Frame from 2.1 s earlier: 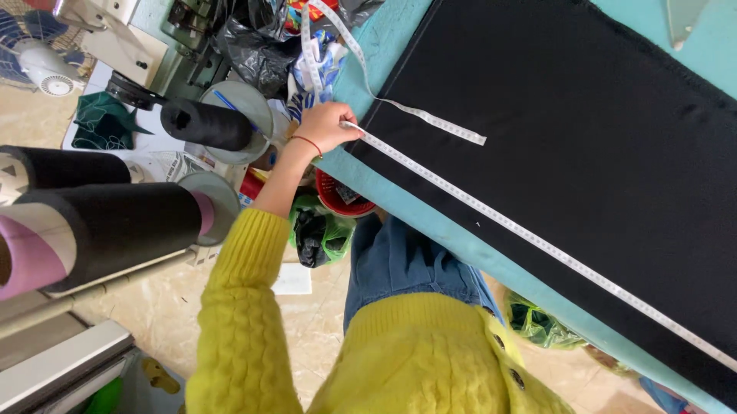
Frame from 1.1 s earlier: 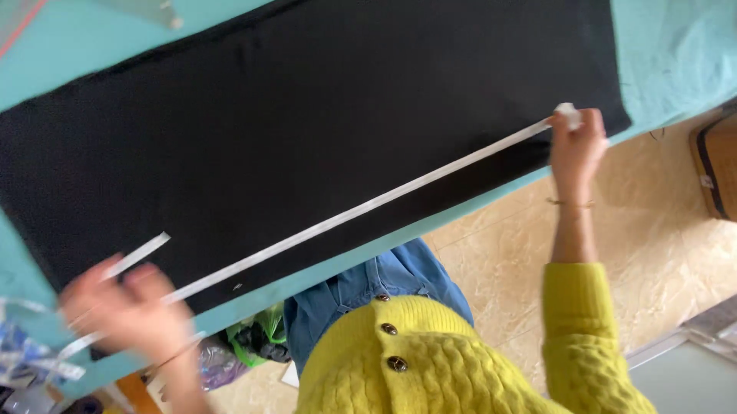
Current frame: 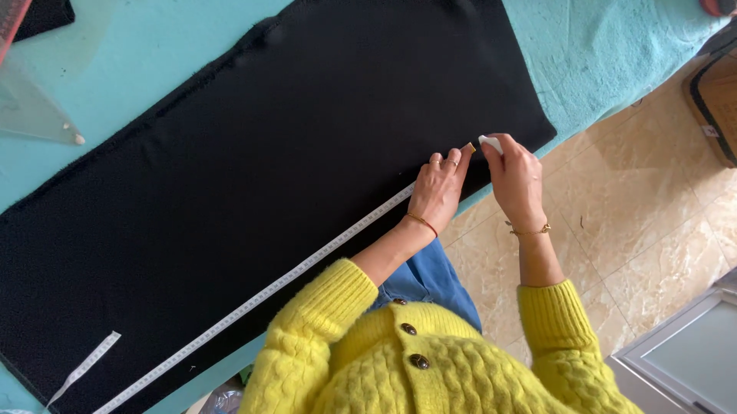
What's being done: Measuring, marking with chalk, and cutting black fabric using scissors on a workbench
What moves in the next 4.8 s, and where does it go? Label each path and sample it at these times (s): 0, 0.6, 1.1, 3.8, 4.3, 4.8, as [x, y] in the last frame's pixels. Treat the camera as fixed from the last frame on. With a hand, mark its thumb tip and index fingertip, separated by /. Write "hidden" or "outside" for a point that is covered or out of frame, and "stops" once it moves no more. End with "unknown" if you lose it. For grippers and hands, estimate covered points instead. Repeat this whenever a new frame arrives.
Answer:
white measuring tape: [244, 308] [239, 312] [232, 316] [94, 218] [112, 209] [85, 223]
white tailor's chalk: [491, 144] [484, 156] [466, 197] hidden hidden [312, 64]
left hand: [451, 174]/[469, 145] [450, 177]/[465, 147] [417, 198]/[401, 181] outside outside outside
right hand: [483, 147]/[486, 140] [484, 162]/[488, 154] [462, 198]/[462, 194] unknown

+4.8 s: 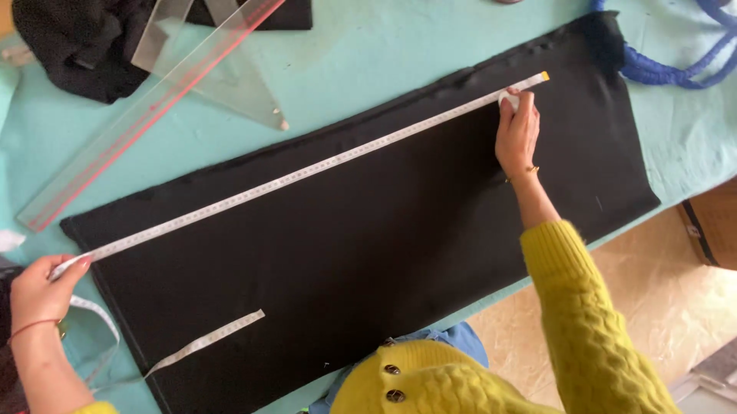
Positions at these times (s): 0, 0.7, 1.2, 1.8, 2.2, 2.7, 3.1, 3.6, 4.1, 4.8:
white measuring tape: [253, 193] [252, 209] [246, 214] [292, 188] [362, 166] [375, 154] [355, 162] [375, 156] [353, 202] [481, 174]
white tailor's chalk: [508, 101] hidden hidden [543, 62] [560, 65] [562, 68] [560, 76] [584, 147] [570, 152] [591, 160]
clear ruler with red edge: [161, 98] [161, 98] [161, 98] [161, 98] [161, 98] [161, 98] [161, 98] [161, 98] [161, 98] [178, 96]
left hand: [88, 259]/[77, 261] [106, 262]/[87, 260] [93, 249]/[43, 241] [529, 116]/[540, 90] [538, 101]/[540, 85] [540, 106]/[549, 78] [533, 108]/[541, 82] [503, 102]/[499, 83] [394, 109]/[390, 94] [204, 54]/[194, 34]
right hand: [508, 101]/[509, 95] [535, 175]/[531, 169] [477, 221]/[465, 220] [540, 62]/[550, 56] [557, 67]/[560, 65] [567, 69]/[568, 57] [562, 80]/[559, 71] [590, 148]/[585, 140] [579, 152]/[579, 150] [595, 161]/[598, 157]

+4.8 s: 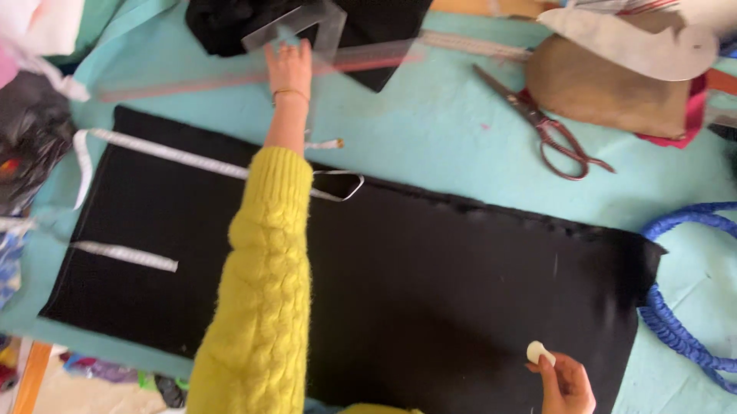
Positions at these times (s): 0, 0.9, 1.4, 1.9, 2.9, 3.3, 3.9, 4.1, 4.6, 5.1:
white tailor's chalk: [539, 353] outside outside outside outside outside [603, 257] [604, 320] outside outside
clear ruler with red edge: [265, 71] [646, 214] [534, 373] [553, 372] [545, 373] [550, 366] [538, 368] [540, 369] [533, 362] [540, 354]
left hand: [300, 56]/[304, 39] [572, 146]/[587, 115] [508, 315]/[502, 313] [532, 305]/[547, 264] [535, 316]/[544, 261] [535, 317]/[545, 261] [522, 335]/[537, 269] [520, 335]/[541, 268] [520, 335]/[540, 266] [415, 286]/[414, 257]
right hand: [542, 357]/[547, 356] outside outside outside outside [613, 391]/[611, 399] [576, 235]/[576, 227] [569, 288]/[566, 289] outside outside

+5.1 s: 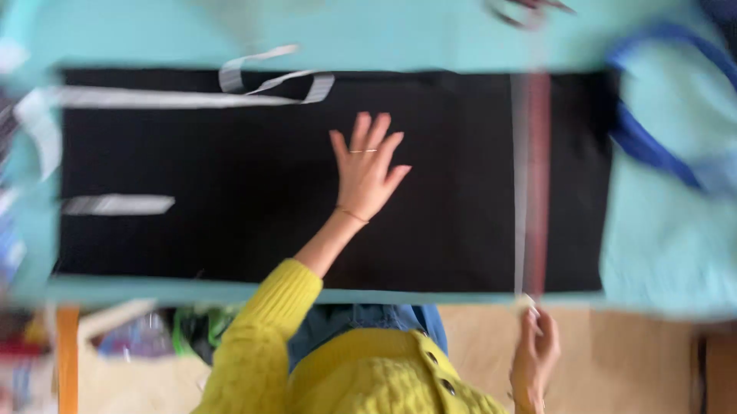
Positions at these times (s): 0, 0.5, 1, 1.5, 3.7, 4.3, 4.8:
white measuring tape: [161, 99] [161, 99] [143, 97] [137, 96] outside stops
white tailor's chalk: [526, 304] [297, 279] [212, 276] [322, 230] [320, 65] hidden hidden
clear ruler with red edge: [531, 184] [245, 158] [156, 196] [256, 136] [264, 54] [264, 54] hidden
large scissors with dark red handles: [521, 7] [521, 7] [521, 7] [521, 7] [414, 230] outside outside
black fabric piece: [328, 182] [328, 182] [328, 182] [328, 182] [328, 182] [292, 170] [298, 170]
left hand: [407, 168]/[399, 136] [99, 222]/[68, 209] [75, 198]/[69, 188] [201, 114]/[193, 102] [104, 243]/[69, 226] [83, 255]/[76, 250] [95, 247]/[94, 247]
right hand: [529, 314]/[524, 310] [389, 253]/[388, 255] [324, 259]/[327, 262] [407, 231]/[406, 233] [400, 232]/[406, 246] outside/[100, 383] [80, 395]/[88, 378]

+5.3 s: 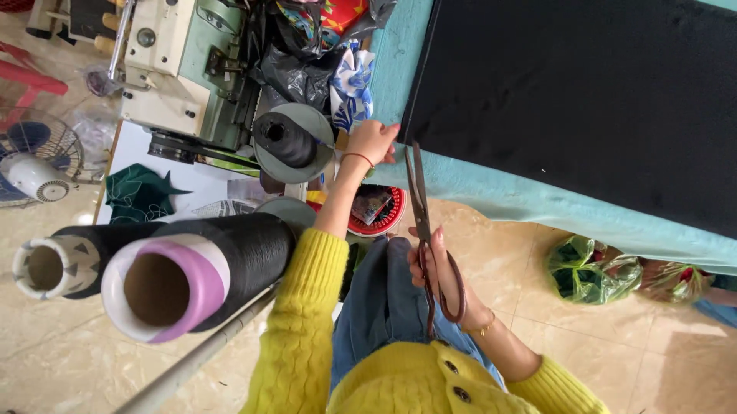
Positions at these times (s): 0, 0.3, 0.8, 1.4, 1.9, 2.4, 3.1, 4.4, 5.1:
large scissors with dark red handles: [424, 233] [408, 218] [393, 201] [388, 188] [389, 185] [394, 173] [400, 159] [417, 109] [423, 98]
black fabric piece: [599, 103] [589, 106] [587, 108] [584, 117] [583, 120] [588, 120] [594, 120] [599, 112] [610, 114]
left hand: [403, 130]/[395, 150] [398, 129]/[392, 150] [406, 133]/[403, 137] [404, 137]/[404, 141] [406, 138]/[405, 143] [405, 136]/[403, 141] stops
right hand: [441, 229]/[409, 230] [417, 225]/[390, 223] [396, 212]/[382, 206] [395, 200]/[379, 197] [392, 197]/[376, 216] [402, 184]/[380, 200] [401, 164]/[385, 190] [423, 113]/[401, 144] [427, 96]/[404, 130]

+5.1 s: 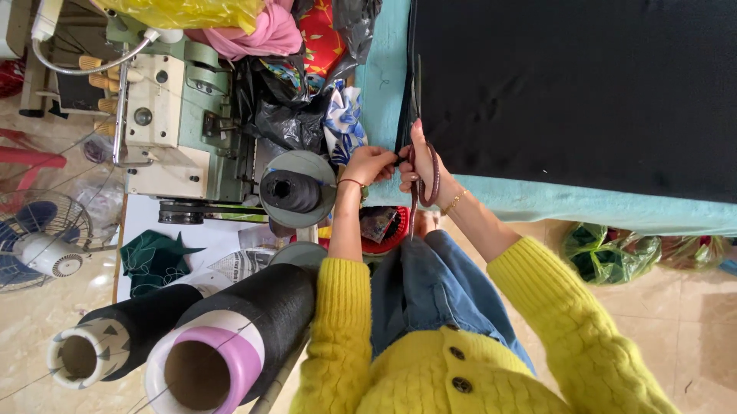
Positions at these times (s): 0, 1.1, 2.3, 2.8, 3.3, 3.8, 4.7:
large scissors with dark red handles: [417, 127] [419, 104] [422, 61] [423, 52] [423, 42] [425, 26] [425, 14]
black fabric piece: [599, 98] [590, 68] [589, 63] stops
left hand: [395, 157]/[396, 161] [407, 85]/[400, 74] stops
right hand: [417, 117]/[401, 152] [418, 99]/[404, 133] [421, 56]/[406, 94] [421, 46]/[407, 86] [420, 36]/[409, 76] [422, 21]/[408, 63] [420, 6]/[407, 50]

